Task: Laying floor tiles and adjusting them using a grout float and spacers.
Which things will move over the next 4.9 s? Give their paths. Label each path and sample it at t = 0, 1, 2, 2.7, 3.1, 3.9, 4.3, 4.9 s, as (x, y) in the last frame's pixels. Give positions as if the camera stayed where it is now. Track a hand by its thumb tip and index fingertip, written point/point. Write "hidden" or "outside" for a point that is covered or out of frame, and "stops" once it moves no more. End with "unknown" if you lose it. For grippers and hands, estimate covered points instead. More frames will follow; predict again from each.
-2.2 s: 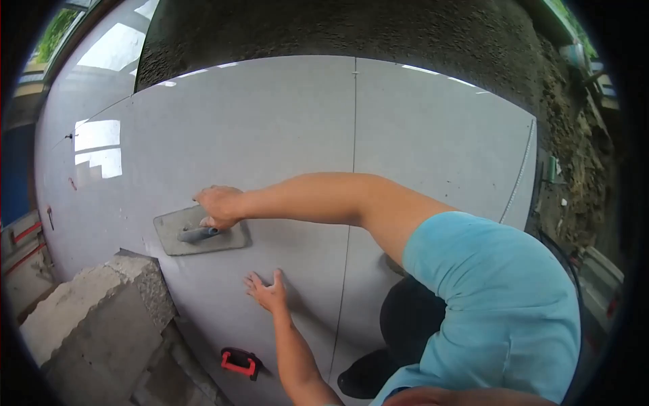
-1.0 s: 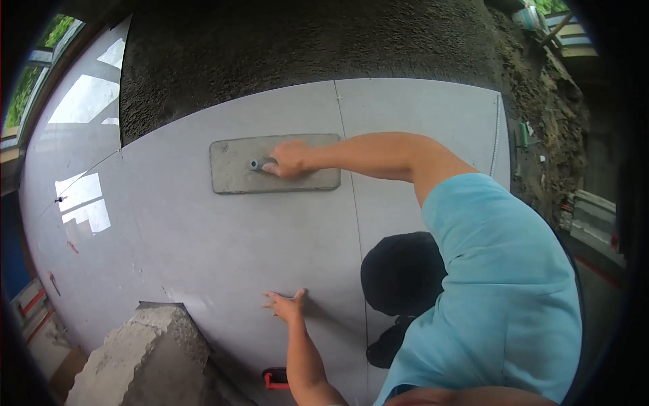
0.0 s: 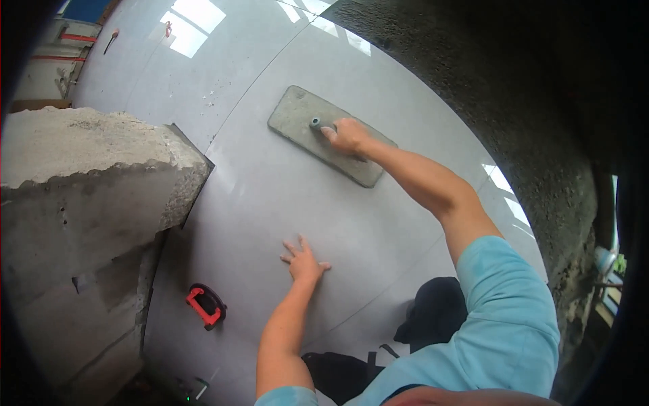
gray rectangular grout float: (333, 136) (287, 182) (229, 241) (184, 263) (177, 272) (175, 270) (183, 265) (211, 250)
left hand: (329, 269)/(298, 238) (311, 275)/(278, 259) (286, 301)/(257, 288) (273, 307)/(246, 303) (278, 307)/(252, 303) (276, 305)/(249, 302) (277, 308)/(249, 305) (272, 307)/(244, 303)
right hand: (324, 131)/(336, 129) (276, 176)/(292, 169) (220, 239)/(231, 229) (181, 263)/(183, 252) (173, 274)/(174, 264) (170, 271)/(171, 259) (179, 263)/(181, 253) (210, 246)/(218, 236)

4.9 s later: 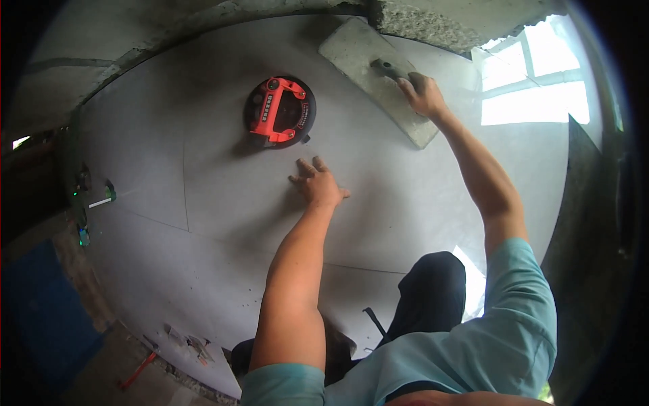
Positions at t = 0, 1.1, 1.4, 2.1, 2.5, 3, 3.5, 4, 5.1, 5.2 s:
gray rectangular grout float: (382, 81) (422, 134) (400, 153) (404, 175) (404, 184) (376, 222) (304, 202) (252, 187) (234, 93) (222, 92)
left hand: (344, 191)/(315, 155) (312, 253)/(302, 212) (312, 257)/(303, 217) (306, 252)/(298, 212) (308, 248)/(303, 213) (240, 227)/(211, 217) (245, 230)/(218, 220) (213, 207)/(196, 207) (217, 211)/(200, 209) (217, 213)/(201, 211)
right hand: (398, 80)/(406, 83) (435, 147)/(435, 144) (415, 160)/(423, 159) (419, 200)/(426, 195) (409, 188)/(423, 186) (390, 227)/(401, 222) (311, 204)/(319, 191) (269, 203)/(282, 193) (222, 80)/(238, 86) (212, 84)/(229, 85)

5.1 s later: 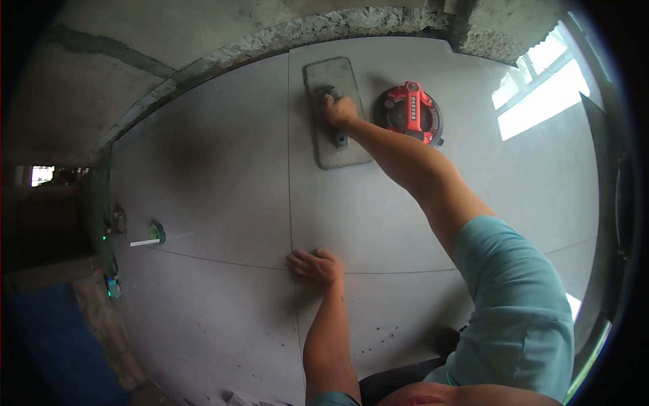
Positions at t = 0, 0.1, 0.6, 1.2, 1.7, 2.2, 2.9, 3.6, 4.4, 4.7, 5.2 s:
gray rectangular grout float: (337, 113) (327, 109) (339, 159) (381, 217) (408, 219) (363, 218) (373, 215) (477, 207) (541, 205) (543, 205) (567, 201)
left hand: (318, 250)/(295, 251) (318, 253)/(294, 254) (315, 255)/(291, 255) (315, 249)/(293, 250) (345, 256)/(319, 253) (362, 259)/(336, 254) (357, 263)/(332, 259) (375, 271)/(345, 260) (454, 269)/(456, 232) (449, 271)/(448, 232) (468, 264)/(471, 226)
right hand: (327, 96)/(337, 106) (319, 97)/(331, 103) (329, 149)/(342, 157) (389, 215)/(396, 209) (421, 219)/(426, 210) (368, 208)/(378, 199) (376, 211)/(383, 200) (499, 222)/(498, 210) (541, 209)/(541, 208) (538, 214)/(534, 212) (563, 199)/(561, 200)

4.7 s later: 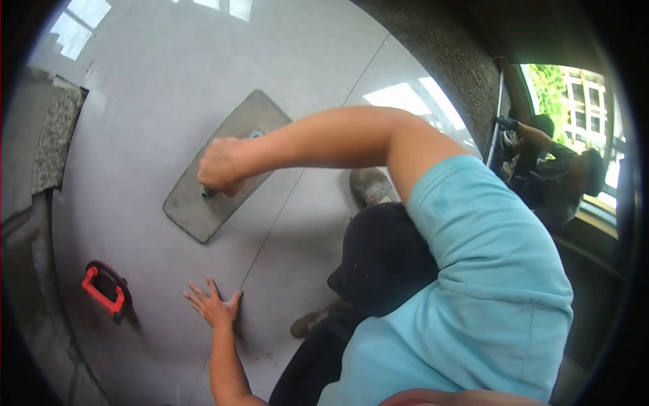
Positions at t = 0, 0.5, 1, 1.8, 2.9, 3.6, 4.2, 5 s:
gray rectangular grout float: (227, 165) (269, 90) (299, 46) (304, 43) stops
left hand: (240, 296)/(206, 279) (245, 276)/(211, 254) (278, 222)/(256, 191) (264, 236)/(241, 206) (241, 186)/(215, 173) (229, 145)/(204, 139) (225, 148)/(199, 142) (233, 145)/(205, 139)
right hand: (234, 180)/(231, 180) (259, 100)/(266, 93) (290, 37)/(296, 50) (392, 34)/(393, 38) (387, 57)/(385, 48) (394, 48)/(391, 38) (378, 52)/(379, 52) (389, 46)/(390, 45)

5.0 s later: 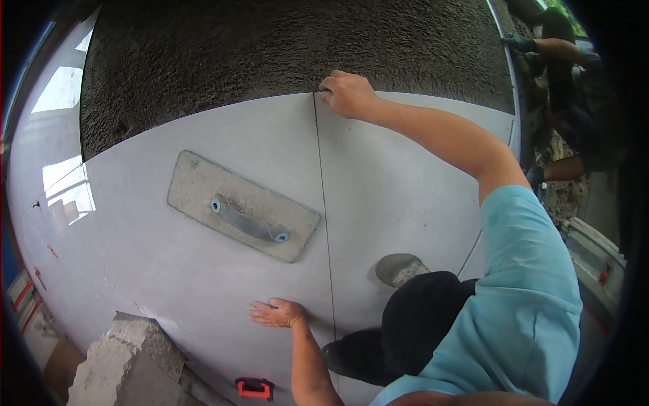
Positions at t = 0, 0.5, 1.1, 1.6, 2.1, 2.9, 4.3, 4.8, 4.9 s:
gray rectangular grout float: (243, 206) (243, 206) (243, 206) (243, 206) (243, 206) (179, 200) (154, 295) (171, 293) (171, 290)
small white tile spacer: (320, 93) hidden hidden hidden hidden (309, 111) stops
left hand: (269, 300)/(249, 305) (270, 302)/(251, 306) (264, 292)/(245, 299) (232, 279)/(213, 287) (208, 278)/(190, 283) (250, 294)/(226, 292) (256, 308)/(222, 310) (254, 307)/(222, 309) (258, 316)/(229, 322)
right hand: (316, 98)/(316, 89) (316, 102)/(314, 101) (322, 107)/(317, 104) (322, 106)/(315, 102) (327, 108)/(320, 99) (192, 214)/(203, 201) (162, 302)/(166, 287) stops

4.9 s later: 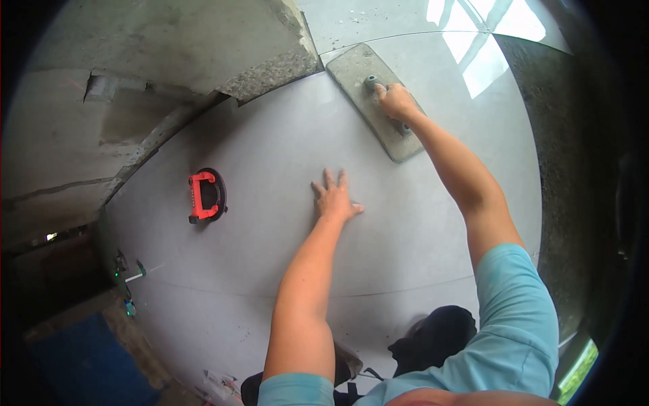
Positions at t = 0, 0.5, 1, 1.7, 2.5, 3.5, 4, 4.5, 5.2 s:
gray rectangular grout float: (377, 100) (350, 130) (321, 122) (310, 132) (356, 109) (463, 189) (468, 202) (438, 197) (382, 220)
left hand: (359, 209)/(340, 169) (309, 213)/(280, 186) (312, 215)/(283, 187) (312, 215)/(281, 187) (306, 214)/(276, 185) (292, 207)/(268, 178) (302, 233)/(287, 199) (332, 296)/(321, 259) (344, 296)/(338, 262)
right hand: (377, 86)/(388, 94) (361, 129)/(373, 137) (326, 126)/(340, 133) (306, 123)/(320, 131) (359, 111)/(368, 116) (469, 185)/(466, 190) (470, 191)/(469, 198) (454, 208)/(456, 208) (387, 232)/(400, 228)

